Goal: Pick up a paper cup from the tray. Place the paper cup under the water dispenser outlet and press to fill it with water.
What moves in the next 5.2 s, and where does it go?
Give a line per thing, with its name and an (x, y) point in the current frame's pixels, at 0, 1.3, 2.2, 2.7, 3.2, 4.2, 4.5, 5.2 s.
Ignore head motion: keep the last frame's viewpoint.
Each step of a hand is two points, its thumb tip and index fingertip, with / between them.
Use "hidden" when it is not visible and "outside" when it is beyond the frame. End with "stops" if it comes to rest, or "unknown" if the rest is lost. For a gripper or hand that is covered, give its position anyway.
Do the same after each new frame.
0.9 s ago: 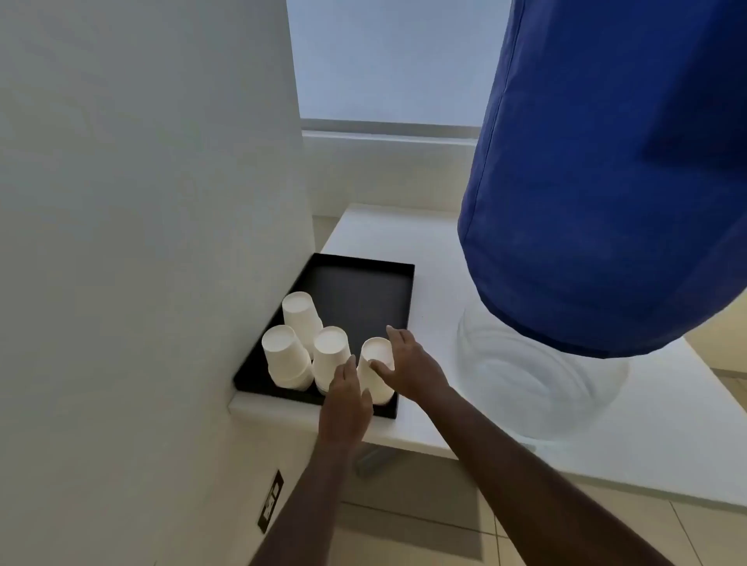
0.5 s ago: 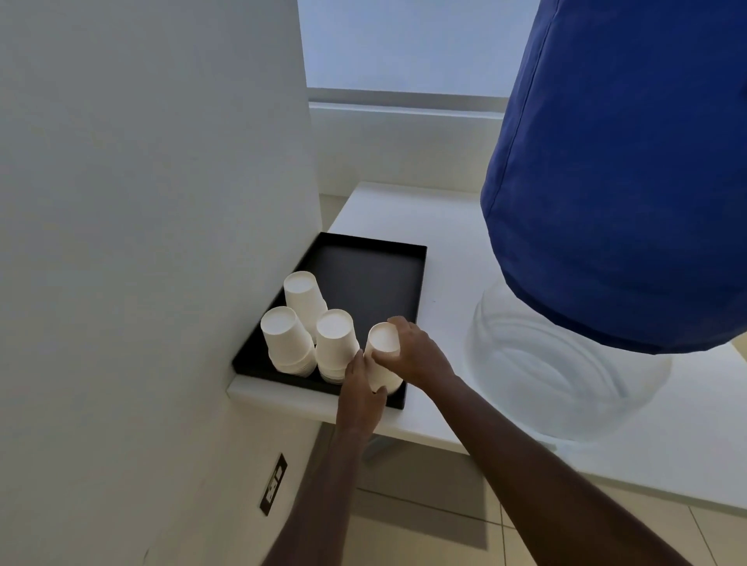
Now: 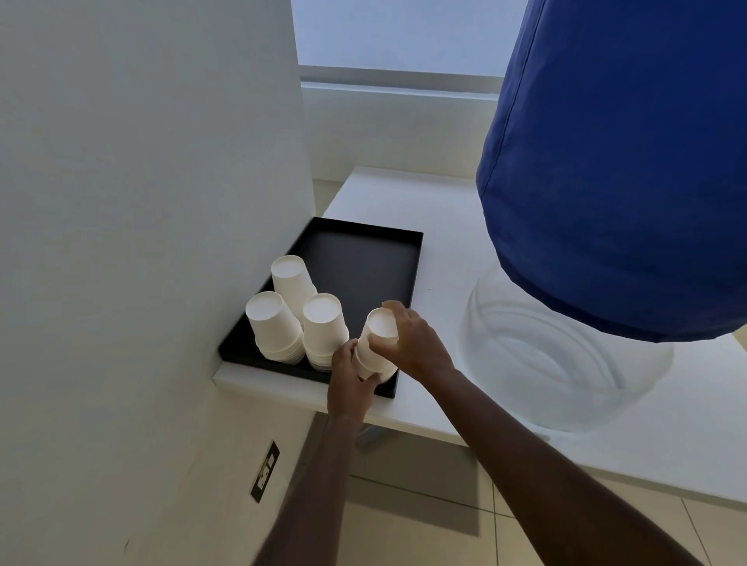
white paper cup: (378, 338) (465, 404) (558, 494) (547, 493) (539, 489) (542, 489) stops
white dispenser tap lever: hidden (567, 477) (567, 469) (563, 456) (567, 450) stops
left hand: (382, 379)/(359, 347) (457, 372)/(455, 373) (569, 485)/(556, 434) (548, 443)/(542, 437) (557, 437)/(547, 434) (547, 433)/(549, 436) stops
right hand: (367, 337)/(384, 303) (453, 420)/(478, 392) (528, 493)/(557, 471) (519, 502)/(553, 466) (508, 499)/(546, 462) (513, 502)/(548, 464) (512, 502)/(552, 466) (513, 506)/(554, 469)

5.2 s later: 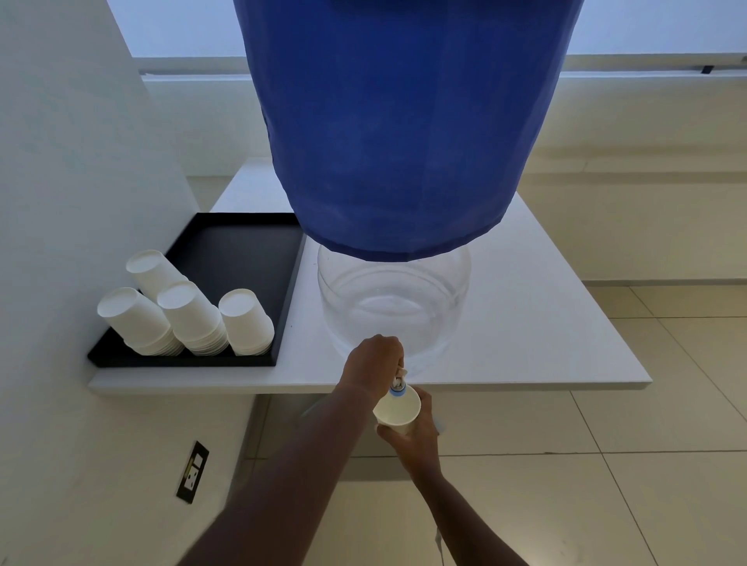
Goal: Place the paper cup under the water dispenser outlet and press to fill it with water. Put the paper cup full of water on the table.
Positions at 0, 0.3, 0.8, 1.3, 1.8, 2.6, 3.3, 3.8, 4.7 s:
white paper cup: (398, 411) (397, 409) (397, 408) (394, 407) (395, 407) (397, 407) (404, 432) (479, 406) (509, 341)
white dispenser tap lever: (400, 371) (400, 371) (400, 369) (400, 368) (398, 368) (398, 369) (400, 387) stops
left hand: (385, 363)/(394, 365) (388, 363)/(394, 362) (391, 362)/(394, 362) (395, 362)/(396, 364) (396, 366)/(395, 365) (393, 365)/(395, 367) (406, 408)/(406, 389) (412, 397)/(410, 402) (464, 375)/(456, 347)
right hand: (374, 429)/(404, 390) (372, 425)/(401, 389) (377, 426)/(403, 388) (373, 426)/(401, 387) (371, 424)/(400, 386) (378, 426)/(403, 389) (374, 448)/(401, 409) (455, 417)/(490, 382) (483, 349)/(519, 326)

